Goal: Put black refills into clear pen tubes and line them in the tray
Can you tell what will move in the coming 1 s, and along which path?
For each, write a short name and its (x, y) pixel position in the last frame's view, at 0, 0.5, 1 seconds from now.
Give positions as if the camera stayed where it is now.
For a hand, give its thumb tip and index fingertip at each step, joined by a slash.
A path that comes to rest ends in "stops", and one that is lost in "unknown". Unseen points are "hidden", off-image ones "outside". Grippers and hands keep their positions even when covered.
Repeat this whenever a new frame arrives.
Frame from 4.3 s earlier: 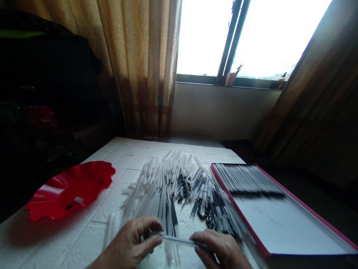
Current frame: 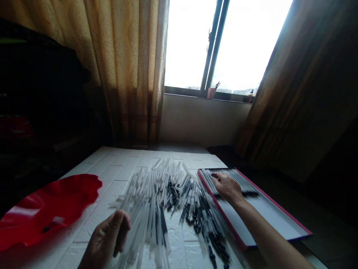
left hand: (121, 213)/(125, 231) (122, 209)/(124, 227) (144, 240)/(140, 256)
right hand: (213, 178)/(211, 176) (162, 241)/(161, 233) (171, 250)/(165, 237)

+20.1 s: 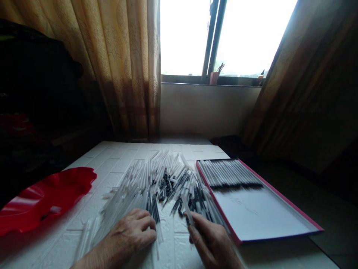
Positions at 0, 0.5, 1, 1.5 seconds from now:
clear pen tube: (189, 214) (188, 217) (183, 226) (178, 234)
left hand: (151, 235)/(151, 243) (163, 246)/(157, 251) (136, 206)/(144, 207) (136, 200)/(137, 202)
right hand: (191, 229)/(183, 221) (190, 233)/(181, 223) (188, 238)/(179, 233) (186, 243)/(177, 238)

